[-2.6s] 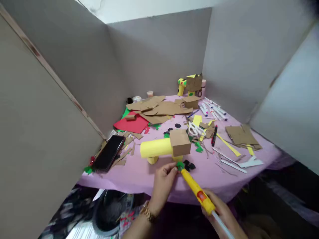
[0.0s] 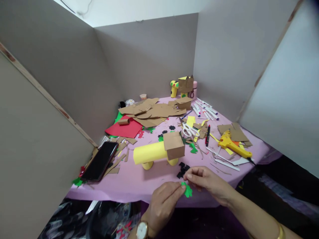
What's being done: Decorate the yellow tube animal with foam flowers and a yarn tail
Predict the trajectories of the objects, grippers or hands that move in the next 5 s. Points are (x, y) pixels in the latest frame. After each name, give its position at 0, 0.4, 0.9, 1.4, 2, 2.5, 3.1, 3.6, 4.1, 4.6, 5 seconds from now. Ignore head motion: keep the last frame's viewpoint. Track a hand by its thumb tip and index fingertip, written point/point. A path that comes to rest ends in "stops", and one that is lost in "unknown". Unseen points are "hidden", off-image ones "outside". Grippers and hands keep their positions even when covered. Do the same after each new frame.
green foam flower: (187, 190) (186, 185) (178, 170) (175, 163) stops
left hand: (179, 195)/(188, 188) (178, 189)/(185, 181) (175, 171)/(176, 174) (172, 164)/(173, 165) (172, 162)/(172, 163) (172, 163)/(172, 164) (176, 165)/(171, 157) (175, 162)/(173, 157) (176, 164)/(173, 157) (176, 164)/(174, 158) (176, 162)/(176, 155)
right hand: (186, 175)/(186, 182) (184, 177)/(188, 180) (180, 166)/(180, 169) (180, 162)/(178, 164) (180, 162)/(179, 163) (177, 168)/(171, 167) (179, 168)/(173, 168) (180, 168)/(174, 168) (182, 166)/(177, 166) (181, 167)/(175, 165) (185, 162)/(181, 163)

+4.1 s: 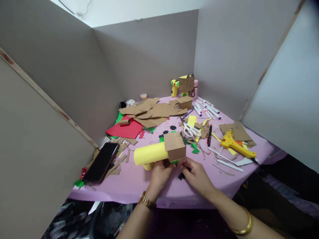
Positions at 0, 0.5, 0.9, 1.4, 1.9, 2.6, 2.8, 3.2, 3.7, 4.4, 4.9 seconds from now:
black foam scrap: hidden hidden hidden (189, 169) (188, 168) (192, 166) (195, 166) (191, 176) (192, 178) (195, 161) (195, 161)
left hand: (176, 164)/(174, 157) (177, 165)/(175, 158) (177, 163)/(177, 156) (174, 166)/(174, 157) (169, 176)/(165, 164) (181, 177)/(184, 173) (185, 176)/(187, 172) (192, 181)/(195, 172) (189, 175)/(189, 181) (187, 186)/(191, 176) (195, 182)/(196, 167)
right hand: (183, 167)/(178, 167) (182, 168)/(176, 166) (186, 163)/(182, 164) (194, 166)/(190, 165) (191, 170)/(188, 169) (196, 167)/(192, 169) (198, 168)/(196, 170) (195, 177)/(193, 182) (196, 176)/(199, 183) (221, 159)/(217, 157) (216, 153)/(213, 148)

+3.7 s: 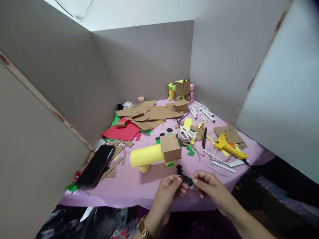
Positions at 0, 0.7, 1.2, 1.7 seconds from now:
black foam scrap: (187, 180) (191, 163) stops
left hand: (184, 176)/(184, 183) (183, 189)/(187, 178) (191, 184)/(191, 169) (142, 182)/(147, 174)
right hand: (192, 177)/(194, 185) (215, 161)/(212, 159) (211, 155)/(207, 150) (226, 150)/(227, 147)

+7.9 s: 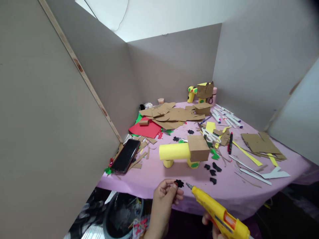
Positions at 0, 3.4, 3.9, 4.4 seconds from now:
yellow hot glue gun: (219, 212) (264, 151) (258, 149) (260, 153)
right hand: (216, 211)/(206, 224) (256, 158)/(257, 157) (260, 151)/(260, 150) (194, 191)/(184, 191)

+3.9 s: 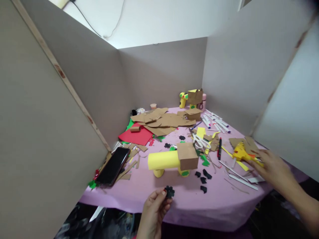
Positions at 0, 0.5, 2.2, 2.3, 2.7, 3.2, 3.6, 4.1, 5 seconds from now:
black foam flower: (169, 192) (169, 204) (157, 177) stops
left hand: (169, 191)/(165, 191) (168, 200)/(166, 202) (154, 179)/(155, 180) (154, 179)/(155, 180) (153, 177)/(156, 178) (154, 177)/(155, 178) (154, 176)/(155, 178) (154, 176)/(155, 166) (156, 177)/(155, 161)
right hand: (247, 157)/(247, 155) (183, 204)/(172, 206) unknown

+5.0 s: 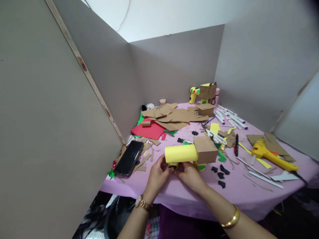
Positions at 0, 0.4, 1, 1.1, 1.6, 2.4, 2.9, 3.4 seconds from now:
yellow hot glue gun: (271, 155) (271, 155) (271, 155) (271, 155) (271, 155) (271, 155) (265, 151) (264, 150)
left hand: (172, 169)/(171, 154) (172, 170)/(171, 155) (177, 178)/(176, 177) (189, 181)/(188, 175) (201, 168)/(199, 156) (193, 180)/(189, 165) (193, 197)/(199, 192) (176, 167)/(168, 153)
right hand: (174, 170)/(172, 161) (176, 171)/(173, 160) (216, 173)/(217, 159) (212, 169)/(214, 150) (205, 165)/(203, 149) (230, 163)/(226, 149) (271, 159)/(271, 157) (267, 157)/(267, 153)

